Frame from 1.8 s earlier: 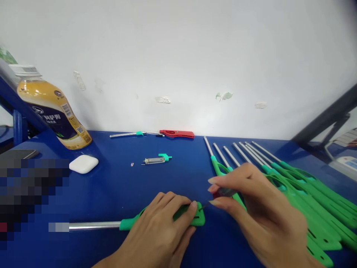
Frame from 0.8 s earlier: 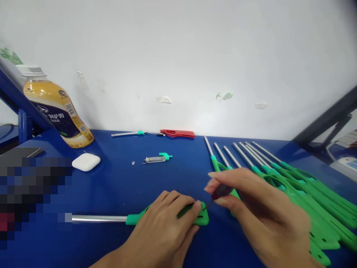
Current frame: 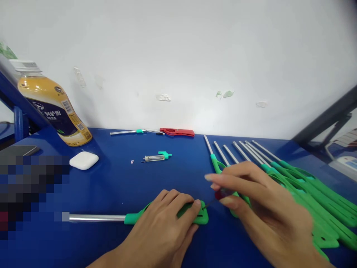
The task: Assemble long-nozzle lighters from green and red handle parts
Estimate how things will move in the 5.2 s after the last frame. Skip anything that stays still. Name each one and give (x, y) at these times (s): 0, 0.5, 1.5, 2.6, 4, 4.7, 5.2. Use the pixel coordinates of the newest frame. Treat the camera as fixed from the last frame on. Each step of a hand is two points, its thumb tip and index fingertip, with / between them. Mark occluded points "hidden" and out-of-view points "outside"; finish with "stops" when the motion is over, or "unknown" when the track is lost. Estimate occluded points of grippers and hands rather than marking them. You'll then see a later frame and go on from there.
green long-nozzle lighter: (141, 215) (141, 215) (146, 206) hidden (210, 174) stops
small red-handled screwdriver: (219, 194) (216, 193) (218, 202) (254, 160) (239, 164) (197, 200) (203, 174)
red handle shell half: (177, 131) (177, 131) (177, 131) (177, 131) (177, 131) (187, 129) (182, 154)
red handle shell half: (177, 134) (177, 134) (177, 134) (177, 134) (177, 134) (190, 131) (194, 160)
left hand: (193, 220)/(205, 208) (192, 220)/(204, 206) (200, 226)/(204, 207) unknown
right hand: (223, 193)/(207, 179) (227, 192)/(210, 171) (222, 201)/(208, 193) (283, 137)/(262, 131) (254, 169)/(250, 168) (191, 223)/(189, 228) (201, 195)/(198, 199)

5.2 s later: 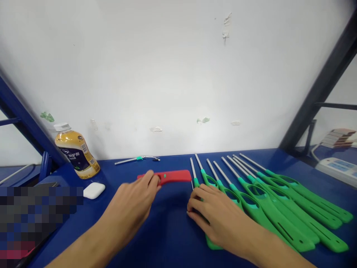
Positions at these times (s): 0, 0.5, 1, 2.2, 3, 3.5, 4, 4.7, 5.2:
red handle shell half: (168, 176) (164, 234) (154, 207) stops
red handle shell half: (168, 179) (166, 241) (161, 245) (162, 239) (163, 237) (163, 237) (163, 238) (163, 237) (161, 240)
metal nozzle tube with wires: (139, 159) (139, 159) (139, 159) (138, 190) (125, 250) (119, 244) (123, 249) (126, 243) (134, 245)
left hand: (154, 187)/(155, 185) (133, 233)/(144, 236) (148, 189)/(145, 183) (132, 191)/(139, 189) (116, 260)/(133, 238) (124, 243)/(133, 244) (116, 243)/(129, 252) (124, 239)/(131, 251) (130, 240)/(137, 254)
right hand: (191, 211)/(189, 215) (191, 205)/(183, 207) (180, 244)/(172, 231) (179, 239)/(174, 225) (189, 237)/(176, 221) (186, 235)/(177, 222) (187, 234)/(178, 221) (186, 232)/(178, 221) (176, 243)/(175, 240)

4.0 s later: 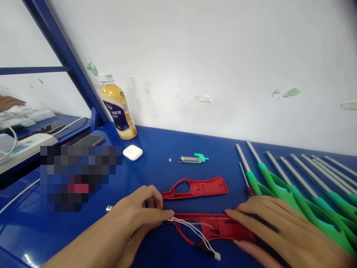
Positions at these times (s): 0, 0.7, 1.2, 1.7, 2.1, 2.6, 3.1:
red handle shell half: (209, 226) (209, 226) (213, 234) (216, 234) (218, 234) stops
metal nozzle tube with wires: (164, 220) (168, 218) (178, 223) stops
left hand: (156, 211)/(167, 223) (165, 211)/(172, 226) (172, 215)/(180, 232) (174, 218)/(184, 229) (175, 216)/(186, 224) (175, 218)/(184, 226) (175, 219)/(184, 227)
right hand: (250, 241)/(230, 216) (251, 240)/(230, 216) (251, 258)/(230, 240) unknown

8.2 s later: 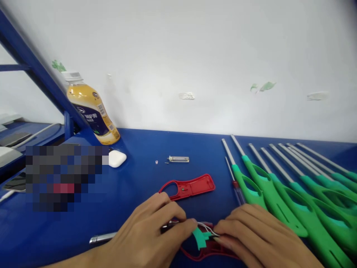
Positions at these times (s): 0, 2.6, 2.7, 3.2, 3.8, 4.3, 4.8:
metal nozzle tube with wires: (162, 227) (167, 219) (167, 219) (170, 218) (169, 218) (171, 218) (172, 221)
left hand: (182, 227)/(198, 226) (184, 224)/(197, 229) (184, 224)/(199, 229) (172, 219)/(197, 225) (173, 219)/(197, 229) (176, 223)/(197, 230) (188, 234)/(196, 241)
right hand: (227, 236)/(217, 237) (226, 243)/(221, 249) (227, 243)/(223, 249) (227, 242)/(220, 246) (224, 241)/(218, 243) (225, 245)/(220, 251) (225, 244)/(221, 251)

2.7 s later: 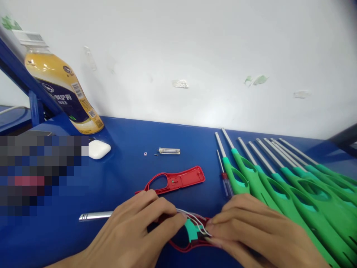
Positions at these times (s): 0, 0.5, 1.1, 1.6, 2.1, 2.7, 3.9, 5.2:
red handle shell half: (200, 235) (200, 234) (198, 236) (199, 235) (201, 236) (201, 238) (202, 223) (202, 235)
metal nozzle tube with wires: (153, 214) (157, 212) (156, 213) (158, 213) (158, 216) (158, 219) (144, 211) (145, 216)
left hand: (172, 219)/(187, 222) (159, 213)/(185, 218) (160, 214)/(185, 222) (163, 217)/(184, 223) (176, 230)/(184, 235) (185, 239)/(181, 242) (144, 211)/(166, 210) (168, 215)/(173, 221)
right hand: (215, 234)/(211, 240) (215, 234)/(208, 238) (212, 233)/(205, 235) (212, 237)/(207, 242) (213, 236)/(208, 242) (212, 236)/(215, 255) (211, 225)/(205, 207) (208, 236)/(197, 224)

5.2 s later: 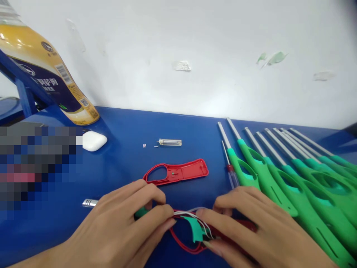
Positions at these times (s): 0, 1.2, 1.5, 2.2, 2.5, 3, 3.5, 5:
left hand: (168, 211)/(175, 217) (170, 211)/(171, 218) (167, 211)/(171, 215) (170, 212)/(172, 217) (169, 211)/(174, 217) (162, 213)/(180, 209) (156, 214)/(181, 214) (143, 148)/(148, 140)
right hand: (214, 235)/(200, 219) (222, 233)/(194, 208) (227, 225)/(196, 209) (220, 223)/(200, 219) (221, 221)/(199, 218) (226, 222)/(205, 224) (229, 221)/(206, 223) (239, 205)/(212, 197)

